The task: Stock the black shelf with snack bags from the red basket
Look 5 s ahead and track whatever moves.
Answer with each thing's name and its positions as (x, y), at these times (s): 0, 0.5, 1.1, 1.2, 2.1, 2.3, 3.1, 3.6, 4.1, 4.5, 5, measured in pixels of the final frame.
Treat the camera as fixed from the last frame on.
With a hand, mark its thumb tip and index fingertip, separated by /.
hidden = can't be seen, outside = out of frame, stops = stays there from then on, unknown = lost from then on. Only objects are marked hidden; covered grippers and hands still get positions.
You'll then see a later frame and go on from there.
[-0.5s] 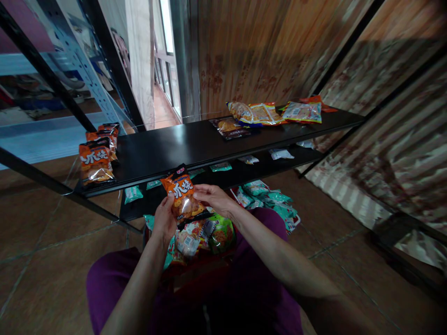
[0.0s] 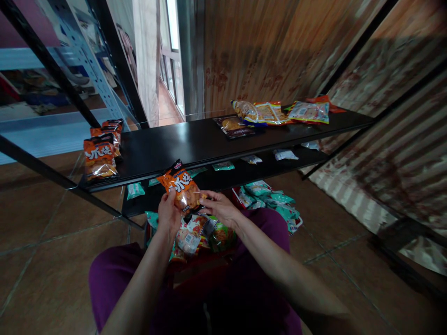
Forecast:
orange snack bag with black trim: (182, 189) (183, 188) (185, 185) (182, 183) (180, 192) (182, 196) (188, 207) (190, 208) (191, 207) (186, 200) (183, 197)
left hand: (175, 187)/(175, 189) (174, 183)/(174, 186) (173, 184)/(165, 180) (169, 181)/(168, 177) (152, 181)/(165, 175) (159, 181)/(169, 178) (176, 186)/(180, 187) (180, 197)/(184, 187) (183, 202)/(183, 192) (178, 197)/(177, 190) (177, 195)/(175, 190)
right hand: (199, 200)/(198, 193) (196, 206)/(200, 204) (199, 204)/(196, 202) (202, 205)/(192, 198) (206, 203)/(206, 195) (205, 194)/(201, 189) (192, 174)/(195, 178) (191, 173)/(196, 176) (193, 171)/(197, 175) (189, 187)/(190, 181) (190, 188)/(190, 181)

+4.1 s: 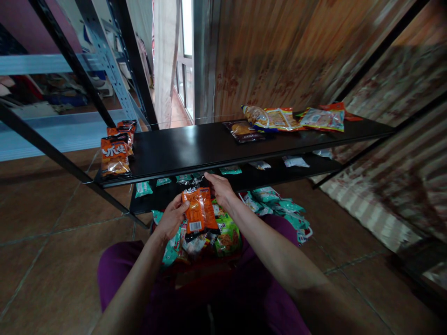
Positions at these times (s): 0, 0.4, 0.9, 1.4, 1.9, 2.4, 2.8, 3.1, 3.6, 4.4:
orange snack bag with black trim: (199, 208) (195, 200) (192, 198) (190, 194) (191, 190) (190, 187) (190, 186) (193, 186) (188, 187) (172, 175)
left hand: (192, 202)/(192, 193) (187, 197)/(186, 190) (186, 195)/(184, 190) (183, 189)/(182, 188) (183, 187)/(179, 186) (183, 185)/(179, 184) (180, 179)/(181, 182) (180, 180)/(177, 183) (178, 179)/(176, 177) (173, 184)/(171, 178)
right hand: (203, 173)/(206, 177) (198, 189)/(199, 183) (199, 190)/(199, 182) (204, 195)/(204, 185) (207, 203)/(213, 189) (208, 211)/(198, 197) (211, 208)/(202, 195) (212, 203)/(207, 204) (205, 202)/(213, 212) (186, 191)/(190, 192)

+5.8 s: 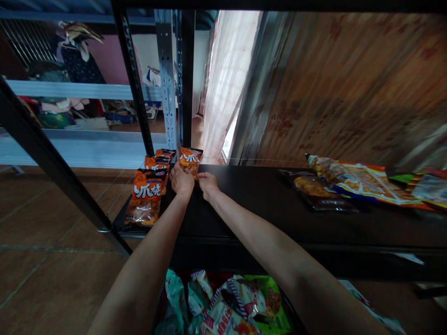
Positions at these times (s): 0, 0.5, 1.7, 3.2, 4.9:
white and orange snack bag with red lettering: (225, 320) (225, 320) (225, 320) (225, 320) (214, 326)
left hand: (186, 169)/(182, 163) (185, 171)/(178, 165) (187, 170)/(179, 167) (213, 205)/(213, 195) outside/(206, 307)
right hand: (195, 178)/(196, 176) (193, 175)/(193, 174) (193, 173)/(194, 173) (211, 205)/(206, 206) outside

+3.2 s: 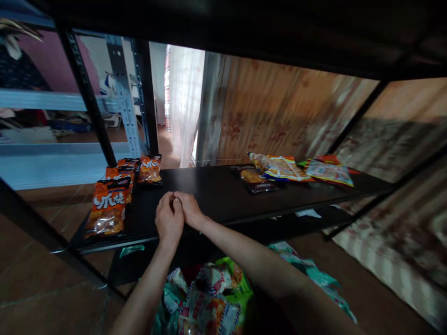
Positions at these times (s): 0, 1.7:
white and orange snack bag with red lettering: (206, 307) (191, 318)
left hand: (174, 202)/(174, 194) (195, 317)/(181, 300)
right hand: (174, 203)/(170, 205) (227, 314)/(222, 307)

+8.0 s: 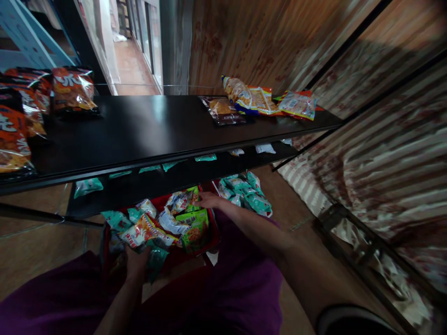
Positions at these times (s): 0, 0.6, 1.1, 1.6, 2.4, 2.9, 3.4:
lime green snack bag: (194, 230) (193, 226) (194, 217) (193, 198) (176, 224) stops
white and orange snack bag with red lettering: (143, 233) (138, 234) (124, 242) (124, 242) (122, 243) (140, 234) (161, 215)
teal snack bag: (156, 258) (155, 258) (153, 265) (153, 265) (149, 259) (162, 254) (183, 236)
white and yellow snack bag: (172, 222) (172, 222) (172, 222) (172, 222) (146, 232) (156, 234) (170, 210)
left hand: (149, 244)/(131, 239) (145, 243)/(121, 238) (168, 227)/(171, 221) (156, 203)/(155, 205) (137, 249)/(116, 246) (155, 246)/(136, 237) (176, 226)/(165, 217)
right hand: (196, 204)/(197, 200) (201, 206)/(197, 204) (211, 214)/(205, 212) (216, 204)/(212, 200) (159, 246)/(151, 227) (173, 238)/(164, 222) (188, 222)/(182, 208)

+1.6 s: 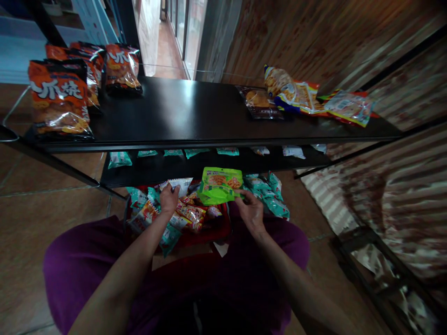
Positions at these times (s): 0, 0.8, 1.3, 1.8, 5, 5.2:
lime green snack bag: (220, 186) (203, 206) stops
white and orange snack bag with red lettering: (145, 215) (145, 215) (161, 211) (182, 198) (205, 193) (208, 190)
teal snack bag: (170, 238) (165, 234) (177, 233) (199, 221) (221, 225) (224, 221)
white and yellow snack bag: (180, 221) (172, 208) (182, 212) (200, 192) (200, 211) hidden
left hand: (177, 187)/(175, 188) (157, 223)/(139, 216) (172, 225)/(156, 213) (194, 211)/(184, 201) unknown
right hand: (238, 198)/(234, 193) (176, 225)/(170, 207) (189, 221)/(182, 205) (207, 209)/(202, 195) (212, 201)/(211, 206) (214, 197)/(214, 199)

